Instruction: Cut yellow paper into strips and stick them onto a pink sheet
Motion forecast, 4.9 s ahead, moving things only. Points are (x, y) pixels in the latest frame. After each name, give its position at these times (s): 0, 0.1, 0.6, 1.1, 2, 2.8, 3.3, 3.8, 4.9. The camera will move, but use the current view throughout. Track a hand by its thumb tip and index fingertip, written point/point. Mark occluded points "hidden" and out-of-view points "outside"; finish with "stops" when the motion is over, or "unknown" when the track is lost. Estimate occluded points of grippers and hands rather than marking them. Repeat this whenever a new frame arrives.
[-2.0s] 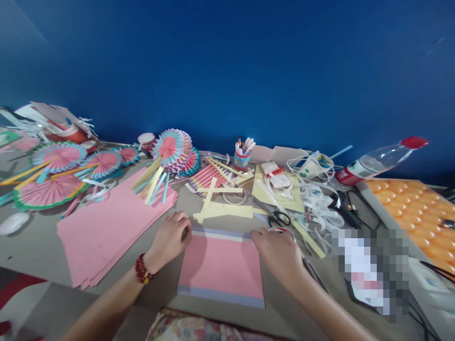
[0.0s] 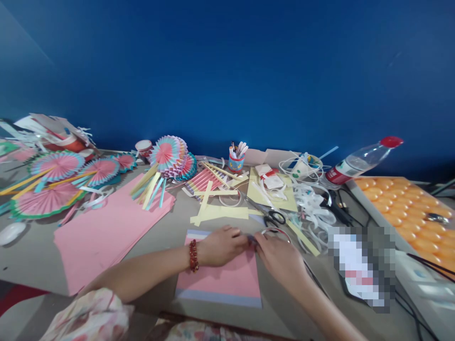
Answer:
pink sheet with lavender borders: (220, 272) (220, 272) (220, 274) (221, 276) (219, 277) (219, 279) (221, 282) (221, 276) (220, 271)
roll of double-sided tape: (277, 236) (276, 236) (275, 238) (275, 239) (277, 240) (275, 242) (275, 243) (283, 252) (268, 251)
left hand: (242, 250)/(242, 250) (242, 251)/(241, 250) (245, 252)/(241, 252) (244, 252)/(242, 251) (241, 252)/(244, 251) (245, 257)/(243, 254) (245, 257)/(244, 255) (242, 255)/(253, 246) (248, 242)/(246, 246)
right hand: (263, 244)/(260, 244) (263, 245)/(259, 244) (263, 248)/(258, 248) (265, 250)/(259, 252) (262, 243)/(262, 247) (264, 249)/(259, 251) (264, 251)/(260, 255) (283, 261)/(276, 255) (263, 250)/(257, 237)

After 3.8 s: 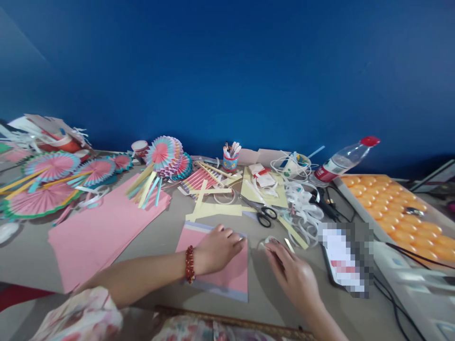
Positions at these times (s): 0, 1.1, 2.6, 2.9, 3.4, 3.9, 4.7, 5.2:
pink sheet with lavender borders: (215, 271) (213, 262) stops
roll of double-sided tape: (273, 245) (259, 244) (277, 270) stops
left hand: (235, 250)/(246, 241) (239, 235)/(237, 239) (170, 278)/(170, 284) stops
right hand: (273, 254)/(267, 248) (254, 243)/(249, 231) (264, 277)/(265, 283) (263, 280)/(264, 282) (261, 280)/(264, 283) (260, 280)/(263, 284) (260, 281)/(264, 287) (262, 284)/(264, 288)

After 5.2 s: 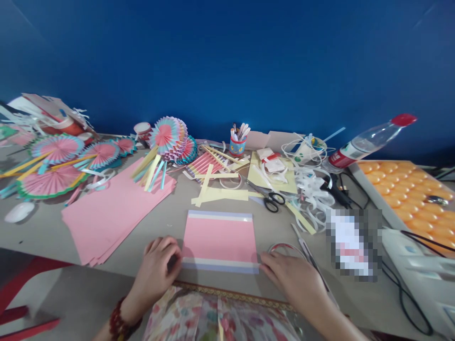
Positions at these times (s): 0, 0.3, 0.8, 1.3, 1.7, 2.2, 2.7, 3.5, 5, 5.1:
pink sheet with lavender borders: (220, 241) (220, 241) (220, 241) (220, 239) (220, 237) (219, 237) (219, 237) (222, 252) (222, 245) (223, 244)
roll of double-sided tape: (284, 252) (284, 252) (285, 252) (282, 251) (281, 253) (281, 255) (304, 264) (260, 215) (277, 170) (277, 170)
left hand: (178, 256)/(178, 260) (177, 256)/(178, 260) (174, 256)/(175, 257) (224, 272)/(234, 270) (244, 279)/(253, 271) (246, 292)/(251, 276) (244, 296)/(249, 278) (254, 228)/(257, 226) (207, 231)/(216, 219) (212, 251)/(221, 223)
right hand: (267, 264)/(269, 268) (266, 264)/(268, 268) (267, 266)/(268, 270) (267, 265)/(266, 268) (267, 265)/(267, 268) (272, 271)/(269, 276) (291, 272)/(285, 270) (270, 218)/(270, 211) (265, 201)/(256, 191) (250, 222)/(240, 208)

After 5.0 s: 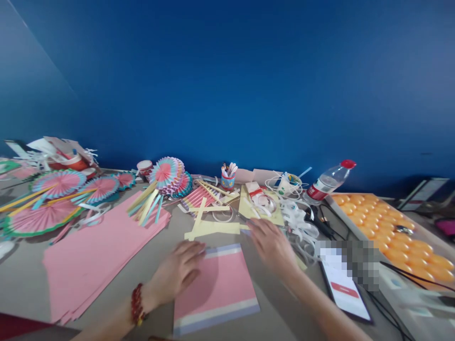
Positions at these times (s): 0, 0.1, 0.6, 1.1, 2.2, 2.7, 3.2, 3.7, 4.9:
pink sheet with lavender borders: (215, 287) (216, 286) (211, 284) (223, 280) (220, 278) (229, 276) (230, 275) (232, 278) (232, 286)
white tape backing strip: (215, 254) (215, 254) (215, 254) (215, 254) (215, 254) (215, 254) (215, 254) (215, 254) (209, 245)
left hand: (199, 270)/(208, 255) (204, 295)/(213, 260) (176, 291)/(180, 256) (207, 307)/(213, 261) (183, 305)/(188, 253) (208, 294)/(213, 254) (211, 252)/(210, 241) (209, 252)/(209, 242) (205, 245)/(202, 251)
right hand: (255, 234)/(246, 224) (242, 258)/(232, 243) (236, 280)/(228, 257) (246, 282)/(238, 258) (249, 296)/(243, 262) (231, 266)/(225, 242) (228, 261)/(224, 243) (228, 257)/(226, 247) (220, 242)/(220, 247)

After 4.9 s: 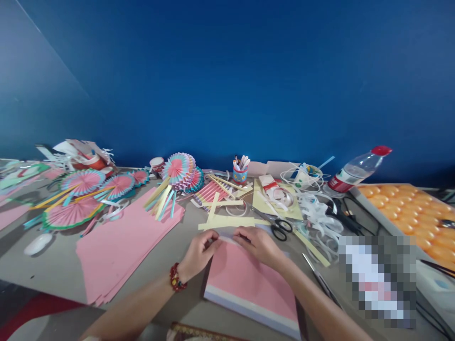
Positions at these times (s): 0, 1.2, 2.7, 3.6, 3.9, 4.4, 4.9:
left hand: (221, 239)/(218, 245) (222, 243)/(222, 250) stops
right hand: (236, 236)/(236, 241) (229, 241)/(225, 244) (229, 243)/(227, 247) (229, 242)/(228, 248) (229, 242)/(226, 247) (226, 245)/(225, 248) (229, 243)/(227, 248)

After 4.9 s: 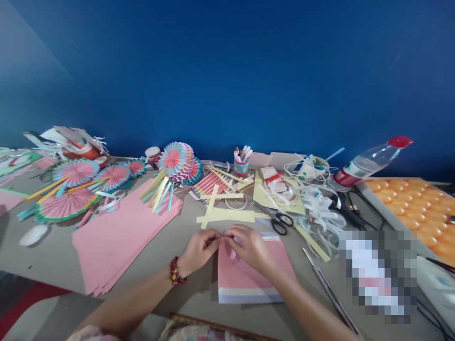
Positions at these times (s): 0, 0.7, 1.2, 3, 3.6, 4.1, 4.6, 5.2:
pink sheet with lavender borders: (252, 271) (251, 271) (250, 274) (234, 271) (238, 275) stops
white tape backing strip: (233, 238) (232, 239) (233, 240) (324, 191) hidden hidden hidden hidden
yellow paper strip: (313, 243) (313, 243) (313, 243) (313, 243) (313, 243) (304, 232) (352, 213) (248, 256)
left hand: (222, 239)/(221, 246) (220, 239)/(221, 246) (219, 240)/(220, 246) (200, 244)/(198, 249) (200, 247)/(200, 238) (201, 244)/(202, 237) (200, 237)/(201, 237) (234, 248)/(236, 240)
right hand: (228, 237)/(225, 242) (230, 239)/(228, 242) (232, 240)/(230, 243) (330, 182)/(333, 186) (309, 210)/(313, 213) (312, 230)/(310, 232) (346, 222)/(348, 225) (273, 257)/(261, 259)

